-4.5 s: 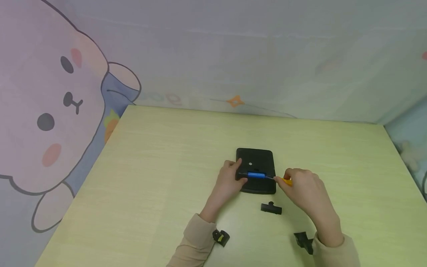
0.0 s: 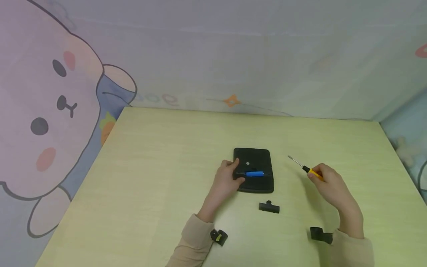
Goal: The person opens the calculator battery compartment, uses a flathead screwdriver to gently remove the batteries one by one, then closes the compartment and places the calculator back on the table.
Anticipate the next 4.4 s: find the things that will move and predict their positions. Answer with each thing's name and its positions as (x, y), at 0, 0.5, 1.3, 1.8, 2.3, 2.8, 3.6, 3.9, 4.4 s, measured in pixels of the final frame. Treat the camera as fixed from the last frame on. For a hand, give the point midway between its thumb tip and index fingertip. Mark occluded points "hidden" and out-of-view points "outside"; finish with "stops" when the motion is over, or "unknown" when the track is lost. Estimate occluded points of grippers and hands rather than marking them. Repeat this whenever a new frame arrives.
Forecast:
yellow-handled screwdriver: (312, 172) (315, 175) (317, 179) (317, 182) stops
right hand: (301, 171) (306, 175) (309, 180) (309, 182) (309, 183) (309, 183) (307, 182) (307, 178) (304, 170)

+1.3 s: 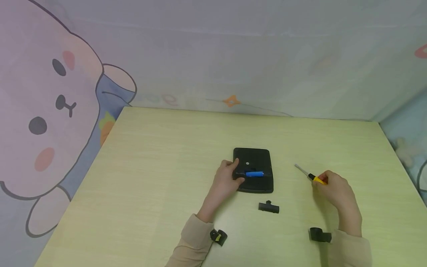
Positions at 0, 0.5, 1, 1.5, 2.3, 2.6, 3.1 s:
right hand: (308, 180) (309, 182) (309, 183) (309, 183) (306, 182) (307, 178) (304, 170)

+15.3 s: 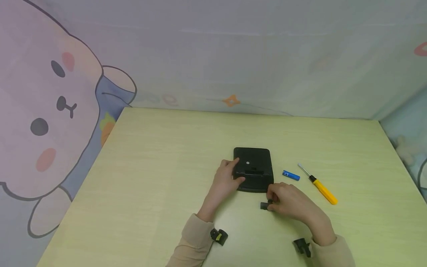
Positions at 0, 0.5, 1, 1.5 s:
black battery cover: (268, 206) (269, 206) (267, 203) (267, 197)

